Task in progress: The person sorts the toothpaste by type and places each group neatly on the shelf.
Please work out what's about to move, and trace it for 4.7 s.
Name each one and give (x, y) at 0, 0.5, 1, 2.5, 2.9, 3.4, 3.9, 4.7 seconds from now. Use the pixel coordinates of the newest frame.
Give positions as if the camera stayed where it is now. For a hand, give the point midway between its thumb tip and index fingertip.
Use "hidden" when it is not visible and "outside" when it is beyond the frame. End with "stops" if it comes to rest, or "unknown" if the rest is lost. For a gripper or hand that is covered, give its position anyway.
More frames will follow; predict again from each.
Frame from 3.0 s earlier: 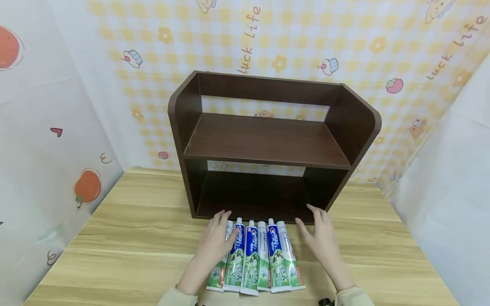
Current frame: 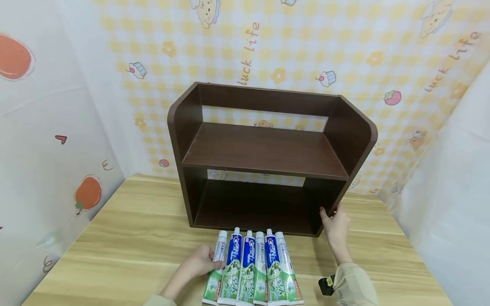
silver and green toothpaste tube: (217, 269) (215, 263) (219, 256) (232, 246) (237, 244) (244, 242) (249, 239) (260, 232)
left hand: (217, 269) (216, 264) (219, 258) (231, 246) (236, 244) (243, 242) (247, 239) (257, 231)

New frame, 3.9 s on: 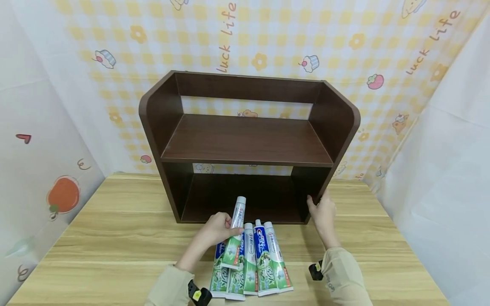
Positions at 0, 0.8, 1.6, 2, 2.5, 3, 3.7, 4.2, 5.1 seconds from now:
silver and green toothpaste tube: (236, 232) (247, 225) (257, 214) (260, 206) (266, 202) (270, 198) (280, 197) stops
left hand: (235, 232) (245, 224) (256, 213) (258, 206) (264, 202) (270, 199) (278, 194) stops

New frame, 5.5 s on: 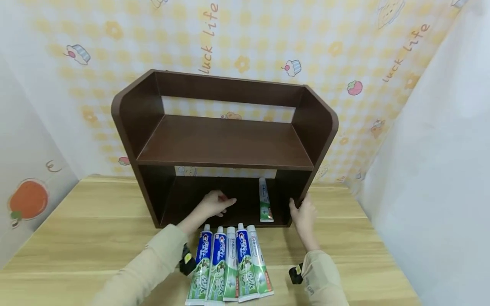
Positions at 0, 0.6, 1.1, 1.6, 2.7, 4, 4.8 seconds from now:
blue and green toothpaste tube: (202, 265) (202, 265) (202, 265) (199, 266) (198, 270) (194, 272) (201, 269)
left hand: (229, 203) (198, 230) (198, 249) (201, 261) (205, 270) (199, 275) (206, 270)

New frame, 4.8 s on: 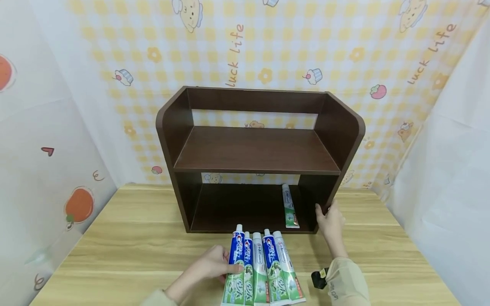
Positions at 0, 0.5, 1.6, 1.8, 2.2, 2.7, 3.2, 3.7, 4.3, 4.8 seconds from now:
blue and green toothpaste tube: (236, 268) (242, 262) (258, 243) (260, 239) (268, 235) (274, 225) (276, 205) (280, 188) (288, 170) (297, 155)
left hand: (236, 273) (243, 266) (257, 243) (260, 239) (267, 235) (273, 225) (277, 206) (280, 190) (288, 172) (296, 155)

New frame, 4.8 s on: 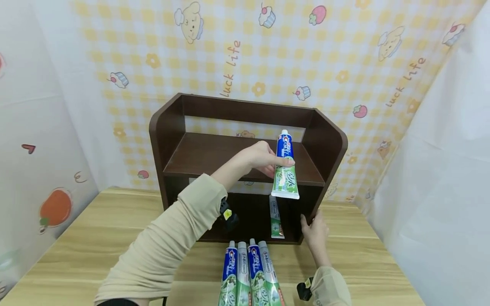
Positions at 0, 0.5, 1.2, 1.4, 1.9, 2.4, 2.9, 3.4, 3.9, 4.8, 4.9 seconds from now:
blue and green toothpaste tube: (285, 164) (293, 159) stops
left hand: (284, 165) (290, 157) (291, 152) (292, 153) (292, 153) (290, 152) (261, 148) (237, 165) (230, 171) (217, 207) (216, 212)

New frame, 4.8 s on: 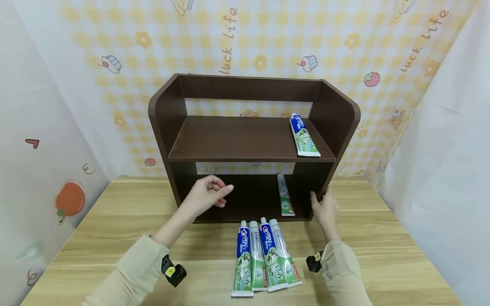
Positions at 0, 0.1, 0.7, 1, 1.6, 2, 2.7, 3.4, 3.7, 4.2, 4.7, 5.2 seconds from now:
blue and green toothpaste tube: (243, 259) (243, 259) (243, 259) (243, 259) (243, 259) (243, 259) (244, 259) (243, 260) (242, 260) (245, 259) (246, 253) (250, 245)
left hand: (226, 190) (226, 195) (226, 218) (228, 228) (235, 242) (238, 249) (241, 256) (245, 269) (244, 269) (245, 264) (247, 257) (250, 247)

